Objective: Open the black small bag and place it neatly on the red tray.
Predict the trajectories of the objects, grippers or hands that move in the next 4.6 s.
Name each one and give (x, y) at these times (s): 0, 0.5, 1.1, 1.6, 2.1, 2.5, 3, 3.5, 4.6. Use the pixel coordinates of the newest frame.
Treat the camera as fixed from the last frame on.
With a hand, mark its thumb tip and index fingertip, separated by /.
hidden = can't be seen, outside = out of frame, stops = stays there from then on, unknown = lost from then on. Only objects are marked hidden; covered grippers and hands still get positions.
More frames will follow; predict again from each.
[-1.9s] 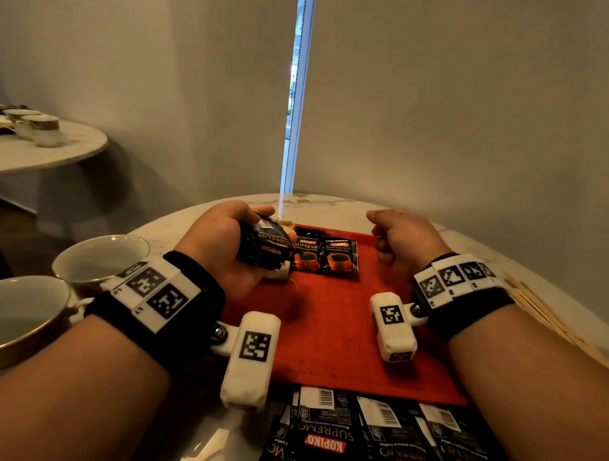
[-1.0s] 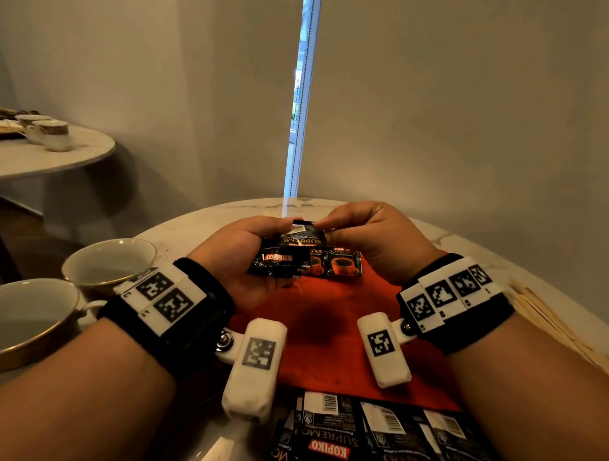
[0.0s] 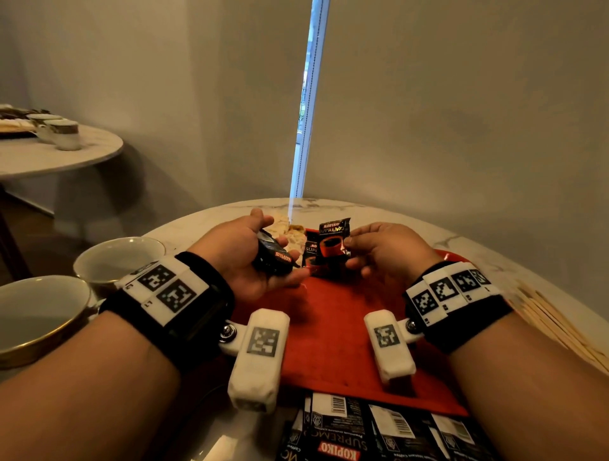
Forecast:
small stack of black coffee sachets: (274, 255) (288, 275) (291, 281) (292, 279) (291, 279) (290, 280) (289, 280) (290, 281) (292, 257)
black Kopiko coffee sachet: (333, 241) (321, 257) (320, 259) (320, 262) (324, 263) stops
left hand: (266, 208)/(285, 221) (298, 261)/(312, 250) (303, 266)/(318, 254) (302, 264)/(316, 253) (301, 264)/(315, 253) (301, 263)/(315, 253) (300, 265)/(315, 252) (300, 267)/(315, 254) (299, 240)/(313, 222)
right hand: (347, 245)/(349, 239) (338, 262)/(338, 249) (341, 254)/(340, 254) (346, 246)/(347, 250) (345, 255)/(342, 268) (356, 249)/(354, 260) (351, 260)/(345, 272) (352, 254)/(353, 263) (342, 253)/(327, 225)

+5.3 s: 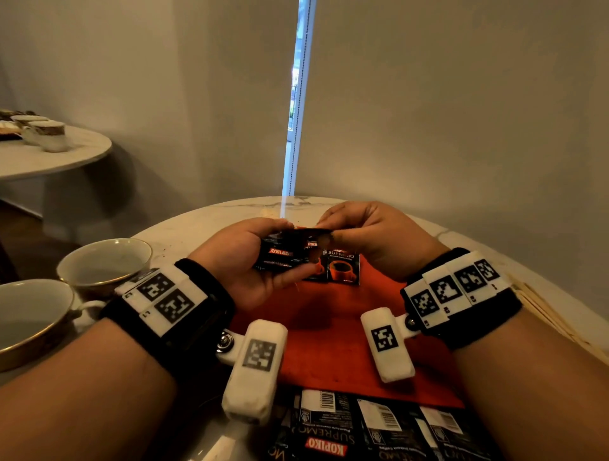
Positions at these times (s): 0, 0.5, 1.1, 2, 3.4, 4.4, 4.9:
small stack of black coffee sachets: (278, 254) (277, 254) (276, 255) (269, 256) (269, 262) (276, 282) (274, 281)
black Kopiko coffee sachet: (307, 240) (352, 250) (345, 267) (344, 277) stops
black Kopiko coffee sachet: hidden hidden hidden (292, 230) (325, 243) (315, 264) (312, 264)
left hand: (292, 222)/(308, 228) (284, 233)/(296, 231) (281, 236)/(297, 228) (287, 232)/(302, 234) (284, 239)/(292, 240) (295, 258)/(308, 261) (294, 259)/(304, 262)
right hand: (317, 242)/(314, 233) (361, 241)/(358, 231) (352, 254)/(355, 246) (332, 244)/(314, 212) (335, 225)/(337, 224) (333, 246)/(333, 246) (333, 246)/(330, 245)

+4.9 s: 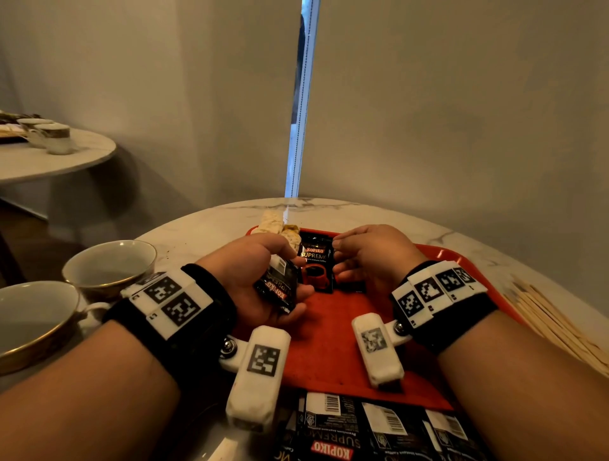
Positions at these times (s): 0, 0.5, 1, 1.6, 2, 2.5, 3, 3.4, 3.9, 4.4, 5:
black Kopiko coffee sachet: hidden hidden hidden (271, 236) (292, 236) (318, 230) (314, 250) (354, 249) (350, 270) (348, 276) (348, 276)
left hand: (298, 260)/(308, 264) (297, 260)/(308, 264) (296, 258)/(307, 262) (263, 226)/(282, 207) (282, 228)/(295, 217) (302, 210)/(297, 212) (306, 215)/(305, 223) (297, 220)/(300, 232) (292, 222)/(295, 235) (288, 223)/(293, 236) (280, 217)/(286, 230)
right hand: (336, 248)/(333, 247) (333, 238)/(335, 254) (332, 236)/(332, 253) (339, 237)/(326, 218) (314, 252)/(302, 220) (334, 210)/(338, 211) (320, 221)/(326, 230) (365, 227)/(365, 230) (361, 252)/(356, 251) (361, 256)/(361, 252) (364, 186)/(366, 197)

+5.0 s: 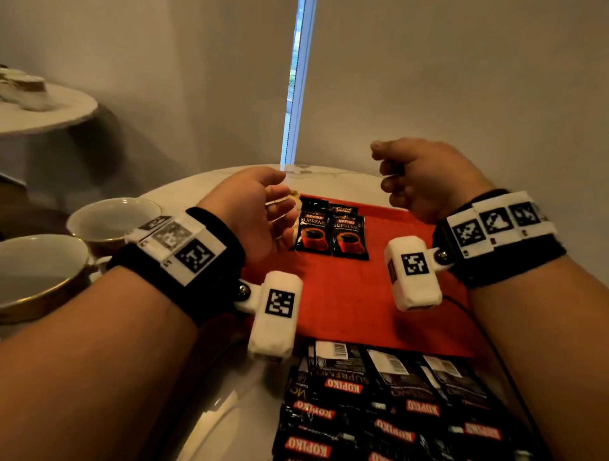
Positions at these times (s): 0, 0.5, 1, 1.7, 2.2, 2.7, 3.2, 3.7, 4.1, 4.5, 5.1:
thick bunch of black coffee sachets: (469, 413) (469, 413) (469, 413) outside (594, 402) (419, 188) (344, 205) (310, 190) (306, 198) (307, 204) (319, 200)
black Kopiko coffee sachet: (402, 380) (402, 380) (402, 380) (402, 380) (402, 380) (402, 380) (402, 380) (402, 380) (414, 386) (422, 349) (422, 155)
left hand: (287, 177)/(292, 190) (289, 173)/(297, 187) (293, 171)/(302, 187) (296, 174)/(307, 192) (307, 170)/(318, 188) (398, 137)/(432, 232) (351, 165)/(377, 178) (317, 147)/(329, 163) (319, 176)/(331, 176) (325, 180)/(325, 180) (324, 147)/(350, 181)
right hand: (371, 147)/(373, 159) (378, 169)/(381, 187) (434, 419)/(413, 375) outside/(448, 397) (574, 401)/(528, 362) (436, 209)/(409, 154) (382, 252)/(395, 152) (430, 445)/(359, 348) (429, 420)/(375, 367) (443, 363)/(392, 343) (464, 162)/(442, 125)

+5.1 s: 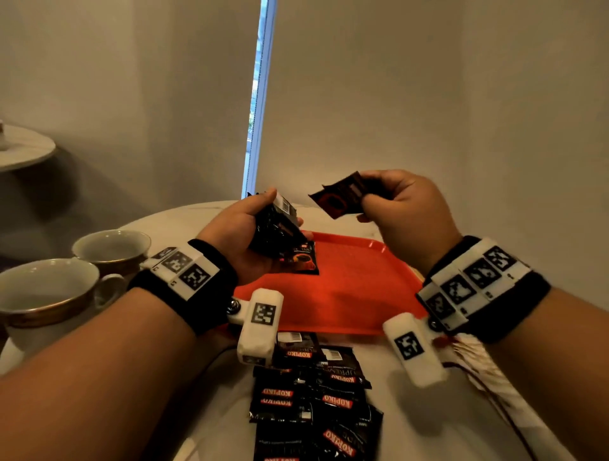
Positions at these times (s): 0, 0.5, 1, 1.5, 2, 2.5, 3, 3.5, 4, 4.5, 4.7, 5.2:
thick bunch of black coffee sachets: (276, 226) (260, 224) (282, 229) (280, 234) (265, 224) (260, 226) (245, 242) (248, 249) stops
black Kopiko coffee sachet: (343, 195) (276, 215) (299, 221) (303, 225) (280, 204) (297, 189) (287, 246) (281, 254) stops
left hand: (278, 190)/(298, 212) (265, 192)/(285, 205) (274, 196)/(310, 211) (286, 204)/(307, 214) (269, 201)/(293, 203) (267, 195)/(288, 211) (256, 217)/(265, 227) (261, 227)/(266, 237) stops
right hand: (366, 199)/(350, 177) (272, 234)/(265, 201) (283, 261)/(295, 217) (279, 262)/(293, 219) (302, 217)/(290, 197) (299, 211)/(299, 210) (296, 263)/(302, 257) (292, 271)/(297, 258) (291, 259)/(296, 261) (295, 253)/(293, 262) stops

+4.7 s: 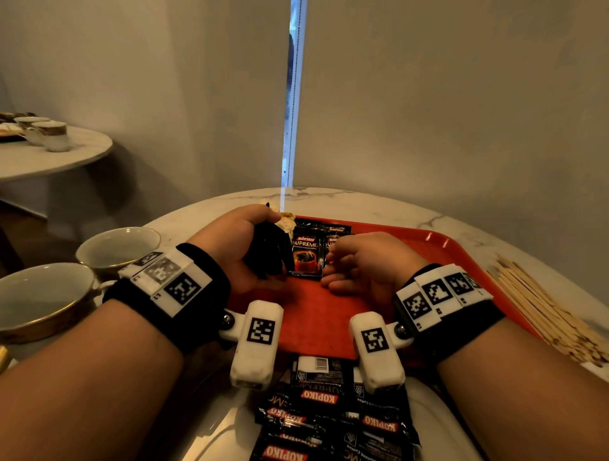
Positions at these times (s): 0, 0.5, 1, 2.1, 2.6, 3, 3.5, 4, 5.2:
thick bunch of black coffee sachets: (269, 248) (267, 248) (271, 227) (283, 235) (281, 236) (269, 241) (269, 247) (271, 249) (273, 233)
black Kopiko coffee sachet: hidden hidden (280, 203) (308, 209) (335, 194) (347, 247) (341, 256) (339, 259) (341, 261)
left hand: (281, 219)/(284, 235) (281, 218)/(288, 232) (276, 204)/(291, 208) (294, 207)/(322, 213) (295, 200)/(314, 217) (283, 208)/(292, 226) (280, 212)/(286, 228) (283, 213)/(287, 229) (280, 201)/(291, 213)
right hand: (330, 250)/(329, 261) (331, 248)/(328, 260) (337, 226)/(328, 206) (332, 223)/(321, 206) (348, 203)/(350, 199) (361, 252)/(355, 248) (358, 258)/(355, 255) (358, 260)/(356, 254) (357, 229)/(360, 225)

